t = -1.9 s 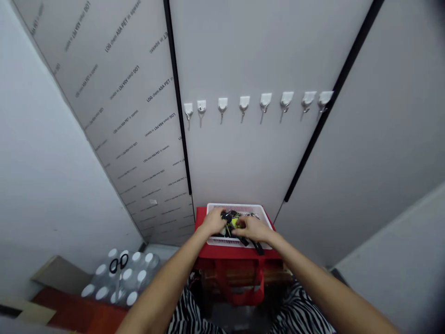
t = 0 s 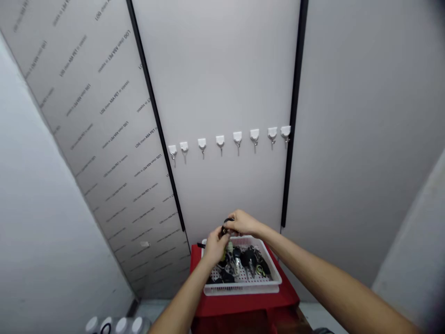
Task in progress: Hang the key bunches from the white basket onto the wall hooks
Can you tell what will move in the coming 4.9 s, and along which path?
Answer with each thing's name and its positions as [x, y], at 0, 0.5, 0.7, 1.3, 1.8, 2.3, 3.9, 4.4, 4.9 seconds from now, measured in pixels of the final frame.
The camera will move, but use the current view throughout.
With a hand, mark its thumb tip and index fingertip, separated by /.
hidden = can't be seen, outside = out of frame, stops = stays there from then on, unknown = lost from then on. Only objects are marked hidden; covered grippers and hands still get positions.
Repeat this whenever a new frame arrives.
key bunch with lanyard and neon green tag: [227, 245] [221, 242] [212, 234] [186, 207] [180, 195] [180, 200] [183, 197] stops
left hand: [229, 235]/[231, 229] [219, 216]/[219, 214] [210, 211]/[210, 208] [176, 180]/[178, 181] [169, 170]/[171, 173] [174, 175]/[177, 175] [238, 248]/[236, 238] [226, 263]/[225, 250] [224, 266]/[224, 251]
right hand: [227, 226]/[229, 229] [217, 212]/[216, 208] [210, 209]/[209, 203] [175, 172]/[179, 171] [171, 162]/[173, 163] [177, 149]/[180, 143] [258, 262]/[252, 257] [247, 261]/[245, 263] [239, 246]/[237, 250]

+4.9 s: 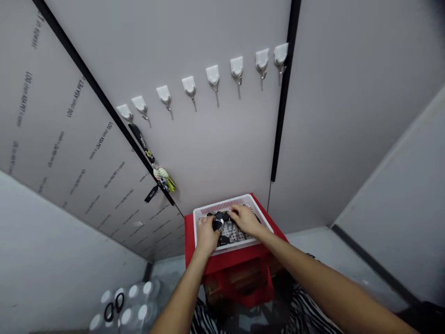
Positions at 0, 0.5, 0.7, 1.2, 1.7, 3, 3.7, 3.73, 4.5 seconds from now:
black car fob with leather strap: hidden [217, 228] [216, 226] [211, 209] [195, 214] [167, 164] [163, 164] stops
left hand: [217, 231]/[215, 217] [220, 239]/[217, 227] [217, 234]/[215, 228] [215, 205]/[213, 204] [191, 207]/[189, 205] [149, 133]/[154, 137] [207, 229]/[210, 218] [207, 230]/[210, 218] [210, 227]/[213, 215]
right hand: [229, 211]/[228, 214] [237, 205]/[234, 206] [235, 210]/[230, 208] [219, 238]/[217, 229] [225, 219]/[218, 218] [143, 126]/[144, 122] [231, 221]/[228, 216] [231, 221]/[227, 215] [221, 221]/[221, 220]

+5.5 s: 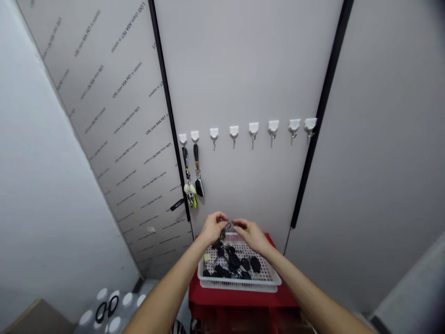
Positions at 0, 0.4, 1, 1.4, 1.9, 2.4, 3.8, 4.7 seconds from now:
key bunch with brass charm: [223, 236] [216, 214] [215, 163] stops
bunch of black-headed keys: hidden hidden hidden hidden hidden [228, 252] [239, 195] [234, 155]
left hand: [226, 223]/[227, 221] [218, 197]/[217, 195] [210, 154]/[214, 149] [214, 217]/[216, 212] [224, 254]/[229, 251] [221, 253]/[223, 245] [233, 205]/[231, 195] [229, 210]/[229, 199]
right hand: [234, 228]/[231, 225] [222, 198]/[222, 204] [215, 145]/[214, 148] [234, 224]/[232, 226] [240, 261]/[237, 258] [231, 258]/[231, 255] [239, 185]/[237, 189] [248, 176]/[245, 169]

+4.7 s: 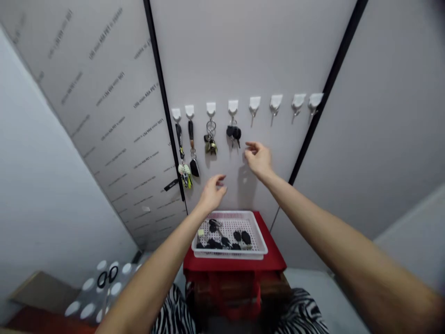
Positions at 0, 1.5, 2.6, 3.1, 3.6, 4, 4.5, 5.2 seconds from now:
black keys with metal clip: [230, 244] [232, 230] [249, 142] [248, 144] [250, 140] stops
bunch of black-headed keys: [215, 244] [215, 244] [215, 244] [215, 244] [218, 245] [222, 240] [228, 225] [241, 201]
left hand: [224, 191]/[225, 180] [225, 224]/[227, 222] [256, 148]/[250, 141] [254, 154]/[246, 148] [214, 247]/[220, 237] [215, 236]/[219, 233] [226, 215]/[227, 213] [238, 204]/[240, 197]
right hand: [245, 156]/[243, 150] [234, 227]/[228, 221] [252, 123]/[250, 130] [253, 123]/[252, 129] [228, 243]/[224, 240] [229, 243]/[229, 241] [231, 229]/[223, 227] [245, 194]/[245, 199]

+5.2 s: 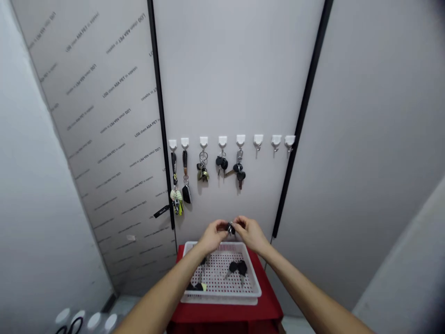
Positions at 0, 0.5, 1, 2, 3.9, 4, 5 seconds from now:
bunch of black-headed keys: [231, 229] [259, 162] stops
bunch of large black-headed keys: [238, 267] [238, 267] [238, 267] [233, 275] [274, 164] stops
left hand: [227, 232]/[230, 225] [257, 174]/[258, 162] [250, 192]/[250, 179] [223, 274]/[226, 269] [246, 211]/[246, 201] [233, 221]/[234, 212] [204, 263]/[206, 259]
right hand: [234, 223]/[234, 228] [264, 153]/[265, 157] [268, 161]/[265, 159] [238, 268]/[237, 270] [286, 168]/[282, 166] [282, 182]/[278, 178] [211, 263]/[208, 266]

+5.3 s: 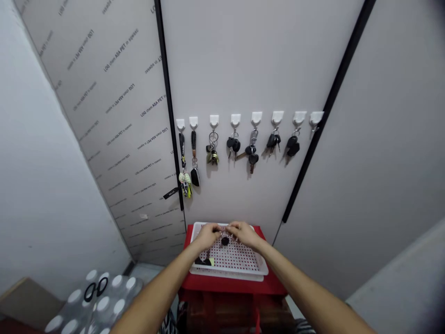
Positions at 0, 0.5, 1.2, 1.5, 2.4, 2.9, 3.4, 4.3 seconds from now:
key bunch with lanyard and neon green tag: [184, 177] [184, 177] [184, 177] [184, 177] [184, 177] [184, 177] [193, 182] [166, 172]
black car fob with leather strap: [195, 172] [195, 172] [195, 172] [195, 172] [195, 172] [195, 172] [199, 171] [174, 155]
bunch of black-headed keys: [233, 145] [233, 145] [233, 145] [233, 145] [233, 145] [233, 145] [231, 141] [233, 116]
bunch of black-headed keys: [225, 239] [240, 223] [312, 162] [319, 142] [315, 137] stops
left hand: [220, 235]/[224, 235] [241, 211]/[242, 213] [286, 176]/[287, 170] [304, 166]/[304, 161] [230, 181]/[218, 152] [209, 159]/[195, 138] [195, 155]/[192, 151] [179, 126]/[179, 135]
right hand: [228, 228]/[226, 235] [242, 215]/[237, 214] [313, 149]/[316, 151] [324, 128]/[331, 129] [252, 182]/[254, 152] [235, 156]/[238, 139] [228, 140]/[232, 139] [229, 111]/[228, 111]

